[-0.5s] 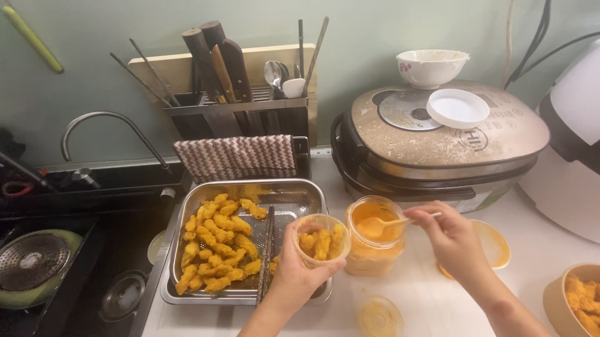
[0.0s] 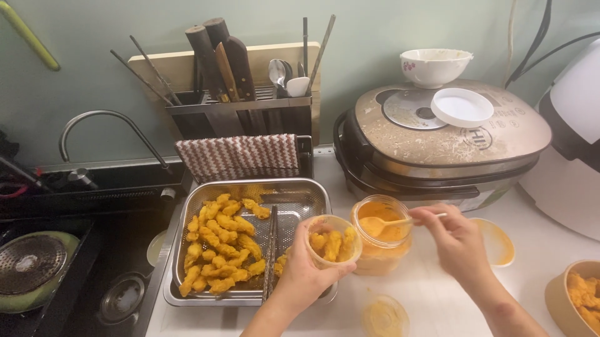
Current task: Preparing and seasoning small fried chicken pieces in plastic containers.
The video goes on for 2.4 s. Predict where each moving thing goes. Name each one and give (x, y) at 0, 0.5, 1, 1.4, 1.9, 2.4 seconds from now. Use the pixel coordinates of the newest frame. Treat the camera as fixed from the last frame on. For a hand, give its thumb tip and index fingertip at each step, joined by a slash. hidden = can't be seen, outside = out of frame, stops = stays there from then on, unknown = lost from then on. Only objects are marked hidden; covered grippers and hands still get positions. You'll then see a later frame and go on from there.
clear plastic cup of fried chicken: (332, 244) (349, 247) (346, 244) (345, 243) (324, 239) (329, 240)
small long-handled spoon: (397, 223) (421, 206) (391, 225) (389, 234) (407, 209) (398, 224)
left hand: (352, 266)/(325, 220) (369, 273)/(343, 225) (366, 267)/(342, 222) (365, 265)/(341, 220) (345, 256)/(320, 216) (347, 260)/(323, 219)
right hand: (421, 218)/(412, 215) (459, 206)/(443, 203) (435, 229)/(421, 227) (427, 249)/(415, 239) (432, 208)/(425, 207) (419, 215)/(410, 214)

